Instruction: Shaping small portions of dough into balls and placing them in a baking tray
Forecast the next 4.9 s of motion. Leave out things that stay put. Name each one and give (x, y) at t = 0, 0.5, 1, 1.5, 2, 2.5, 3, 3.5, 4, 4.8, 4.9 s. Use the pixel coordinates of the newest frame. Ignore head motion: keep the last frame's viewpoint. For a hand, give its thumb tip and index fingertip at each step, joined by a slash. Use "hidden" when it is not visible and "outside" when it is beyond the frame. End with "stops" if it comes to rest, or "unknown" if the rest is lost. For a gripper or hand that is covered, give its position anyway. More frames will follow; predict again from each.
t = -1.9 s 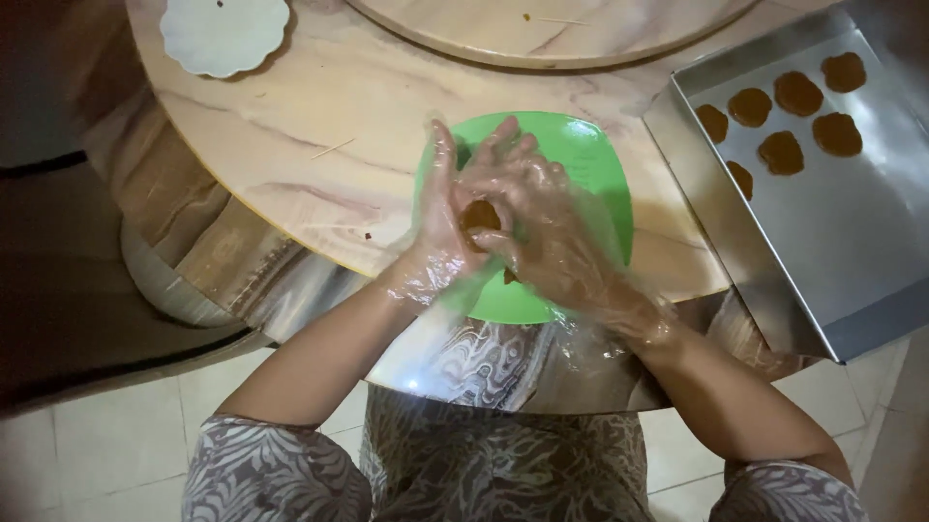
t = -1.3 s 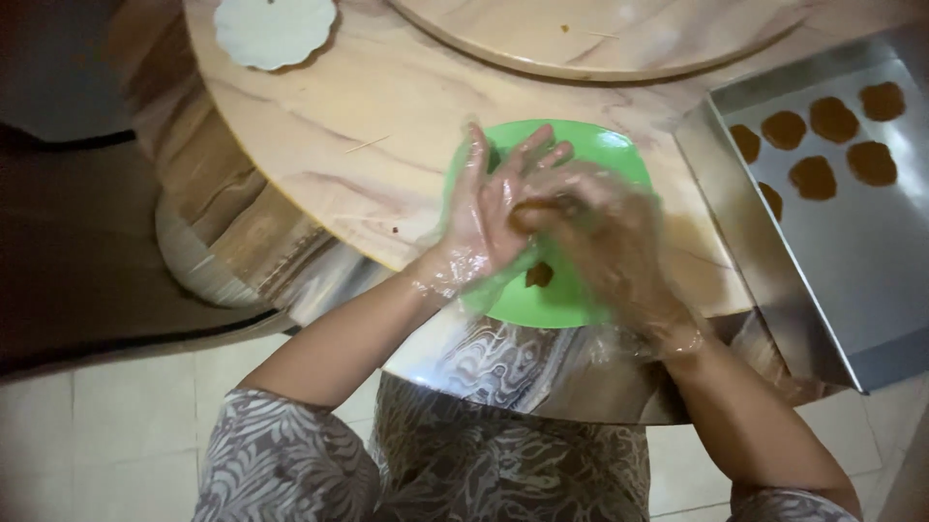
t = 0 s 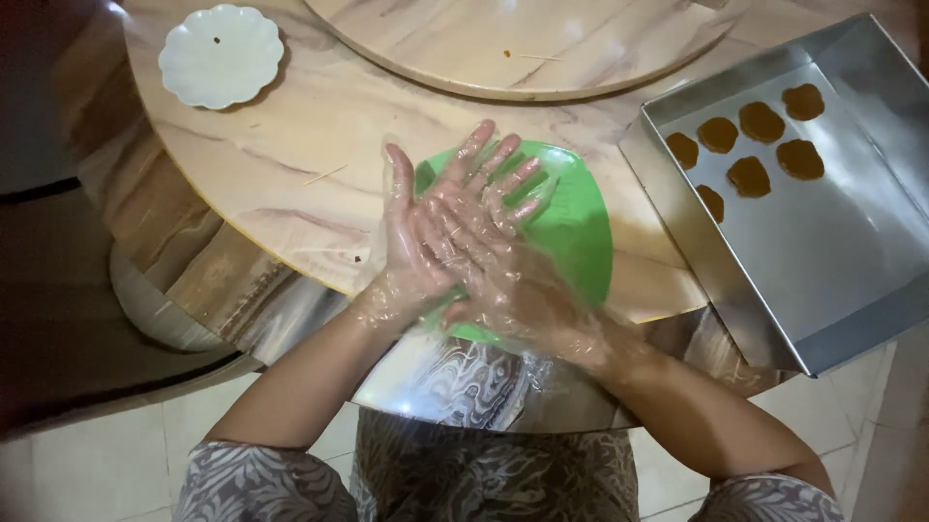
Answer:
small brown dough portion: (445, 238) (457, 259) (469, 262) (473, 259) (467, 256) (461, 254) (455, 251) (456, 261) (454, 249) (479, 244) (480, 245)
left hand: (389, 153)/(482, 118) (407, 170)/(504, 147) (425, 156)/(513, 159) (420, 155)/(514, 154) (421, 165)/(515, 161) (390, 165)/(492, 132) (400, 162)/(509, 134) (397, 159)/(505, 133) (400, 161)/(508, 134) (416, 167)/(522, 161) (417, 163)/(523, 159)
right hand: (425, 313)/(413, 223) (472, 252)/(462, 225) (467, 248)/(472, 231) (455, 276)/(471, 243) (494, 249)/(515, 233) (439, 314)/(432, 239) (467, 275)/(451, 244) (461, 280)/(452, 234) (462, 270)/(449, 226) (462, 272)/(473, 228) (465, 272)/(474, 231)

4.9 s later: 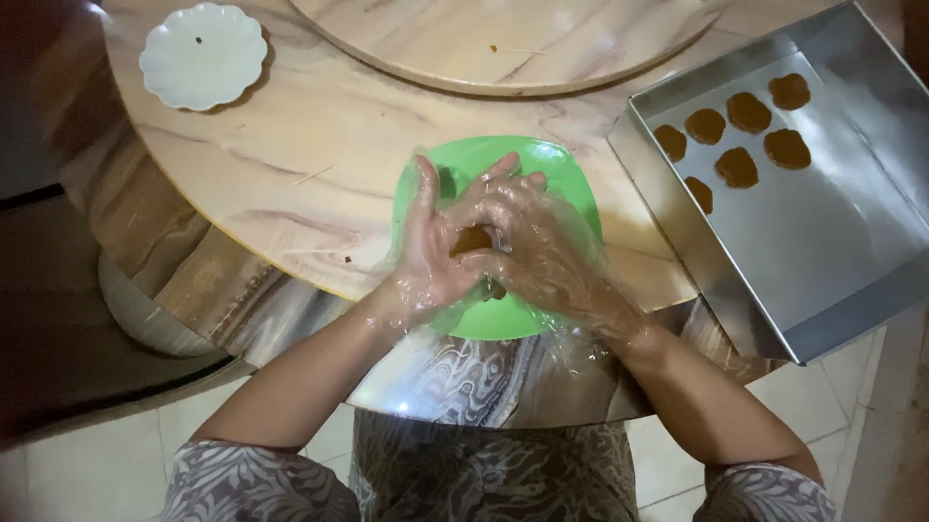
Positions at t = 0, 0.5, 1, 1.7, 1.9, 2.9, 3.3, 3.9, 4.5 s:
small brown dough portion: (472, 241) (455, 223) (462, 226) (453, 214) hidden hidden hidden (464, 249) (443, 201)
left hand: (406, 159)/(513, 153) (404, 154)/(503, 148) (401, 168)/(501, 150) (404, 158)/(502, 140) (406, 161)/(505, 137) (376, 157)/(486, 121) (362, 164)/(454, 116) (397, 171)/(496, 151) (384, 162)/(490, 137)
right hand: (456, 268)/(466, 226) (488, 225)/(489, 231) (474, 234)/(471, 229) (465, 247)/(458, 246) (464, 237)/(461, 230) (442, 277)/(436, 242) (432, 295)/(406, 233) (453, 255)/(473, 219) (457, 256)/(444, 232)

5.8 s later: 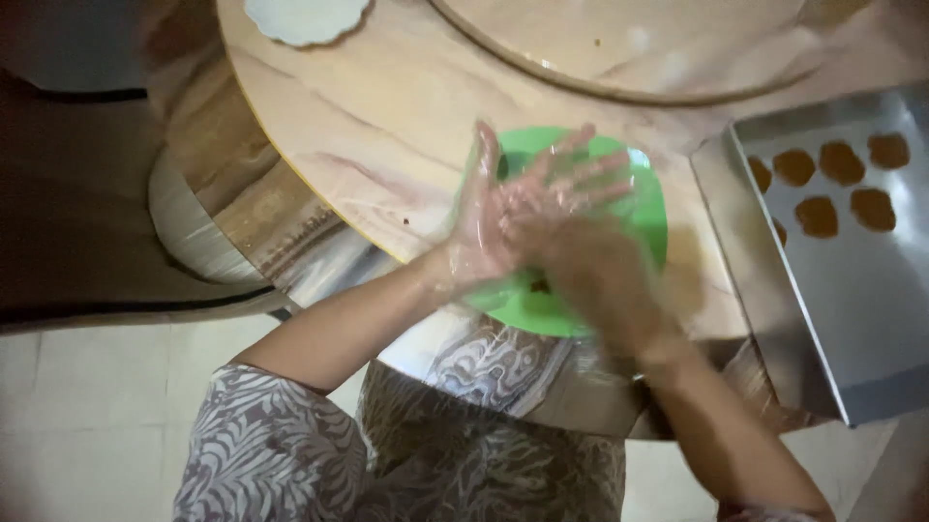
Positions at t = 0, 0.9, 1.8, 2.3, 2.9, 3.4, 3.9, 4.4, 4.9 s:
small brown dough portion: hidden hidden (507, 229) (513, 227) (520, 226) (531, 240) hidden hidden hidden
left hand: (471, 130)/(590, 128) (459, 105)/(573, 102) (476, 112)/(595, 120) (477, 115)/(591, 123) (485, 120)/(596, 128) (498, 142)/(593, 157) (499, 149)/(604, 153) (494, 139)/(606, 144) (472, 126)/(584, 120)
right hand: (540, 248)/(537, 255) (488, 264)/(472, 199) (518, 242)/(496, 207) (518, 245)/(493, 211) (544, 213)/(516, 192) (517, 258)/(536, 212) (527, 241)/(532, 238) (533, 253)/(524, 240) (497, 273)/(500, 221)

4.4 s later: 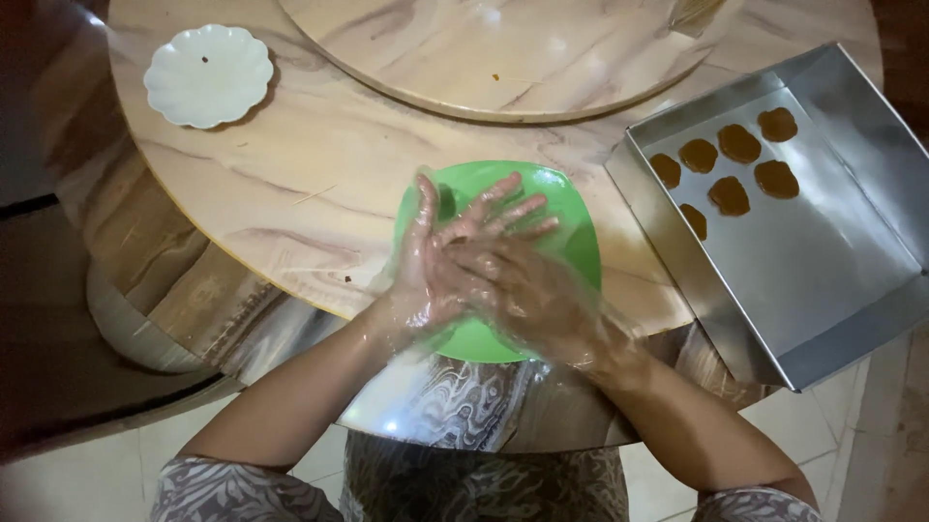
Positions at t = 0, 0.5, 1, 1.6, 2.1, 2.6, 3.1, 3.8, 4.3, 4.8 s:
small brown dough portion: hidden hidden (474, 266) (459, 258) (448, 262) (437, 266) (426, 270) (440, 273) (421, 252) (428, 257)
left hand: (413, 190)/(516, 176) (388, 182)/(491, 158) (413, 185)/(512, 175) (413, 195)/(523, 180) (384, 182)/(482, 156) (390, 183)/(487, 161) (376, 185)/(482, 152) (393, 163)/(501, 161) (358, 174)/(461, 141) (367, 179)/(471, 145)
right hand: (470, 292)/(460, 280) (443, 316)/(438, 263) (457, 289)/(465, 246) (450, 307)/(456, 283) (431, 358)/(422, 274) (436, 338)/(429, 270) (435, 332)/(421, 253) (438, 314)/(420, 240) (445, 321)/(425, 250) (448, 327)/(448, 263)

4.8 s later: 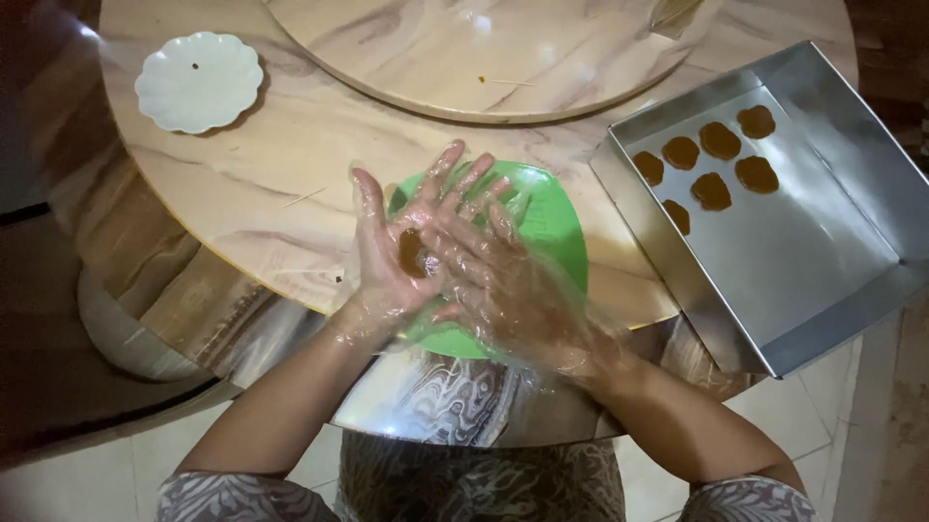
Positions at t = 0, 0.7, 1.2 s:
right hand: (437, 322)/(437, 260) (434, 316)/(434, 270) (428, 326)/(429, 279)

